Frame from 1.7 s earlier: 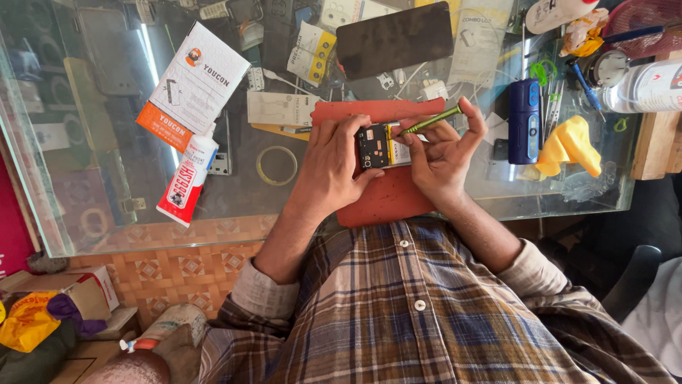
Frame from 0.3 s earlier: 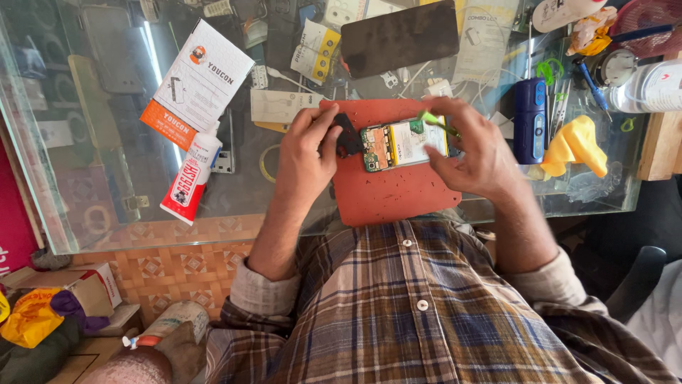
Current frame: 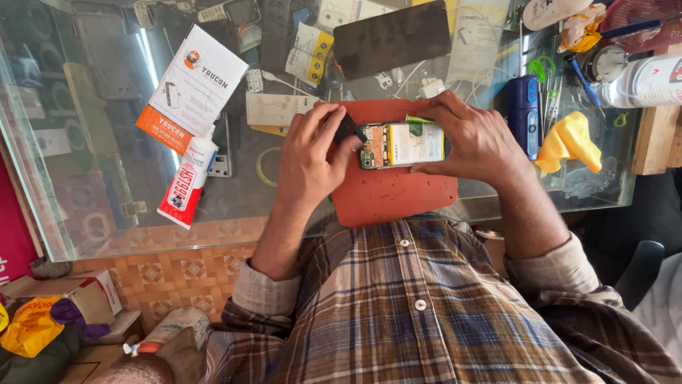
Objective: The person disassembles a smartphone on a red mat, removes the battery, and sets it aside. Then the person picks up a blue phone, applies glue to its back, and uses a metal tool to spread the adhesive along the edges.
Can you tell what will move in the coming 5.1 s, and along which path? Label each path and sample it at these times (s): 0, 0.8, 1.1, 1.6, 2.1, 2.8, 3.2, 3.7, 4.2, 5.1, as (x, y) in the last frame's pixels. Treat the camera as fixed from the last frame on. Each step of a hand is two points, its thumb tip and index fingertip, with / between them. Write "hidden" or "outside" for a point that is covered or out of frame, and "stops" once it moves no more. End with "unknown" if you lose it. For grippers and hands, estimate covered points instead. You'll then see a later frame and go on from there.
opened smartphone chassis: (403, 145) (407, 132) (392, 140) (416, 135) (445, 124) (448, 125) (451, 126) (442, 128) (396, 150) (414, 161)
black motherboard cover plate: (350, 130) (345, 136) (345, 135) (337, 141) stops
green screwdriver: (420, 121) (431, 133) (411, 150) (457, 122) (487, 116) (494, 117) (497, 119) (486, 119) (447, 131) (510, 114)
white and yellow phone battery: (416, 144) (416, 139) (419, 141) (424, 145) (451, 134) (455, 135) (457, 137) (448, 138) (399, 160) (414, 177)
left hand: (353, 141)/(342, 110) (337, 156)/(340, 130) (339, 156)/(337, 126) (357, 154)/(338, 118) (319, 103)/(315, 100) (310, 88)/(312, 88) (323, 101)/(315, 100) (318, 112)/(320, 108) (396, 154)/(386, 131) (407, 184)/(405, 146)
right hand: (415, 171)/(424, 113) (415, 150)/(441, 141) (404, 154)/(418, 148) (435, 144)/(430, 137) (461, 133)/(457, 124) (463, 134)/(462, 126) (466, 135)/(465, 127) (466, 134)/(458, 129) (450, 150)/(449, 143) (435, 156)/(443, 147)

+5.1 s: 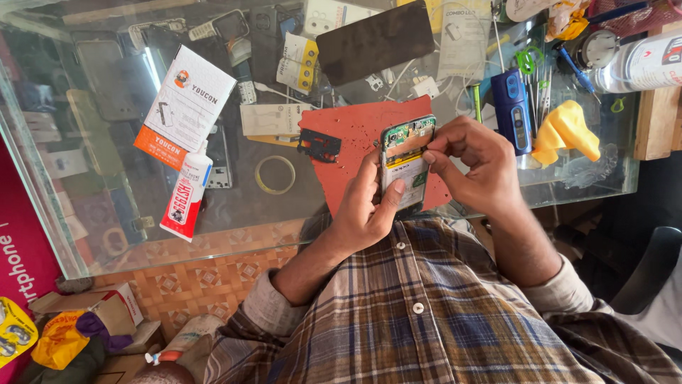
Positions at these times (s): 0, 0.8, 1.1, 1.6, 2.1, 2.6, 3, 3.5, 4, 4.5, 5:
opened smartphone chassis: (406, 162) (385, 151) (385, 163) (385, 165) (391, 156) (395, 142) (395, 143) (396, 144) (396, 145) (394, 143) (390, 142)
white and yellow phone battery: (407, 178) (389, 163) (395, 169) (399, 173) (401, 162) (403, 144) (400, 147) (401, 146) (402, 147) (401, 144) (396, 137)
left hand: (400, 185)/(397, 148) (387, 175)/(374, 139) (375, 149)/(370, 141) (378, 149)/(383, 154) (385, 162)/(385, 145) (381, 161)/(384, 139) (376, 153)/(380, 140) (377, 154)/(382, 140) (377, 155)/(382, 139) (374, 156)/(380, 141) (343, 141)/(371, 128)
right hand: (426, 155)/(433, 146) (413, 164)/(424, 158) (427, 157)/(434, 151) (419, 155)/(428, 154) (416, 138)/(420, 133) (413, 137)/(403, 162) (407, 138)/(408, 164) (409, 139)/(414, 167) (409, 141)/(416, 168) (409, 140)/(406, 164) (437, 122)/(411, 145)

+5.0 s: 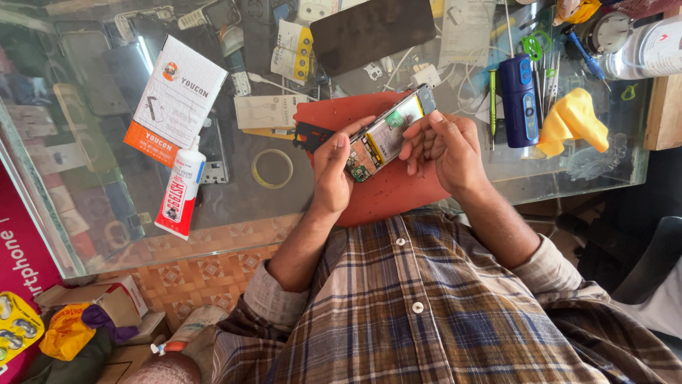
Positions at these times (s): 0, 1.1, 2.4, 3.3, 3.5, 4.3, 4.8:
opened smartphone chassis: (389, 134) (398, 127) (404, 129) (401, 129) (394, 136) (391, 134) (411, 122)
white and yellow phone battery: (395, 129) (403, 121) (407, 122) (400, 137) (403, 144) (448, 145) (481, 137)
left hand: (341, 135)/(370, 120) (389, 134)/(397, 111) (387, 135)/(397, 120) (385, 137)/(393, 141) (375, 129)/(384, 121) (375, 130)/(380, 110) (399, 108)/(396, 93)
right hand: (438, 113)/(411, 137) (392, 131)/(405, 158) (401, 138)/(419, 161) (406, 142)/(420, 164) (405, 151)/(420, 171) (461, 137)/(458, 121) (505, 127)/(498, 117)

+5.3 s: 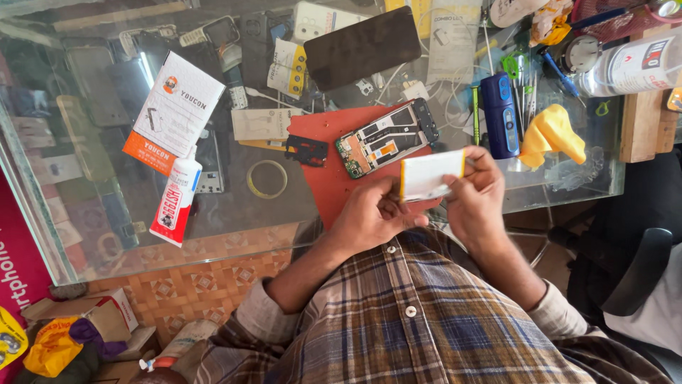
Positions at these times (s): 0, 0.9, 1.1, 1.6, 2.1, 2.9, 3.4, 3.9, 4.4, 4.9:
white and yellow phone battery: (433, 176) (440, 225) (448, 200) (443, 204) (451, 204) (446, 207) (457, 201) (457, 211) (457, 211) (459, 223)
left hand: (422, 215)/(412, 194) (419, 222)/(421, 209) (414, 210)/(410, 173) (402, 194)/(406, 192) (412, 187)/(416, 192) (411, 200)/(409, 187) (416, 200)/(415, 192) (414, 208)/(421, 208) (411, 203)/(423, 203) (410, 209)/(426, 207)
right hand: (448, 176)/(458, 156) (453, 214)/(454, 209) (444, 199)/(458, 211) (465, 189)/(464, 178) (471, 190)/(473, 179) (465, 197)/(468, 193) (480, 186)/(481, 182) (487, 190)/(485, 187) (485, 189)/(481, 187) (498, 203)/(493, 201)

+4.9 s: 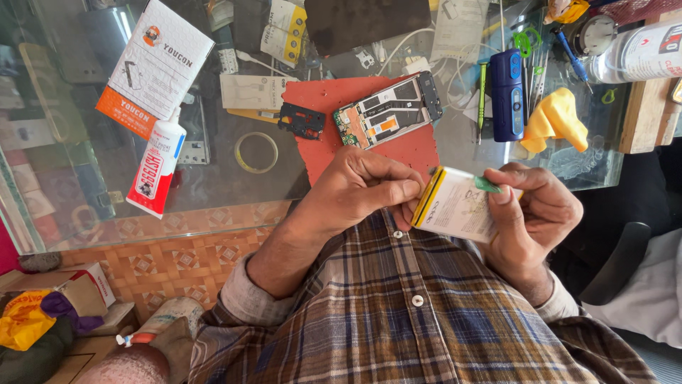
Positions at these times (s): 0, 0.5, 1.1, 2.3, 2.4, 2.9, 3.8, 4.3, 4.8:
opened smartphone chassis: (387, 113) (387, 113) (387, 113) (389, 114) (389, 116) (390, 123) (592, 163) (554, 128) (563, 120)
white and yellow phone battery: (458, 205) (456, 194) (425, 199) (468, 145) (468, 143) (454, 149) (602, 172) (565, 135) (569, 129)
left hand: (409, 188)/(425, 187) (419, 196)/(423, 192) (390, 192)/(395, 187) (368, 155)/(349, 90) (365, 155)/(351, 95) (371, 148)/(361, 112) (430, 156)/(429, 147) (428, 152)/(425, 147) (424, 158)/(423, 157)
right hand: (499, 186)/(493, 184) (494, 178)/(494, 180) (427, 193)/(429, 189) (477, 152)/(479, 137) (476, 151)/(482, 131) (458, 152)/(457, 144) (605, 175)/(607, 175) (567, 132)/(573, 128) (568, 136)/(591, 123)

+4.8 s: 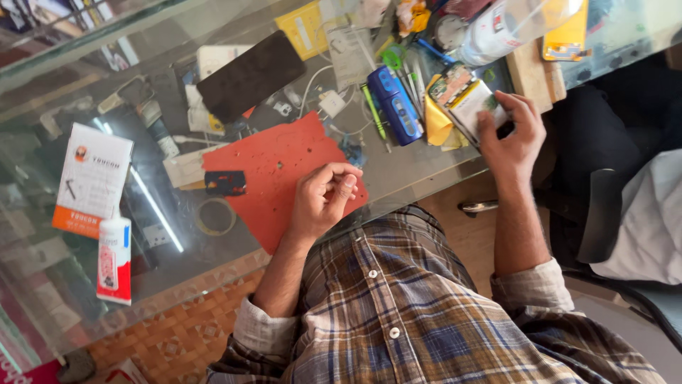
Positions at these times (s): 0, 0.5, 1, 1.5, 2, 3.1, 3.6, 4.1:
glossy blue smartphone: hidden hidden hidden hidden (170, 333) (300, 212) (304, 212) (312, 196)
left hand: (353, 178)/(355, 177) (250, 270)/(243, 265) (127, 230)/(95, 232) (124, 240)/(86, 248) (154, 320)/(145, 327) (286, 198)/(298, 210) (307, 200)/(291, 199) (331, 219)/(292, 170)
right hand: (485, 115)/(498, 98) (493, 122)/(492, 113) (390, 155)/(387, 156) (354, 160)/(357, 141) (323, 161)/(330, 130) unknown

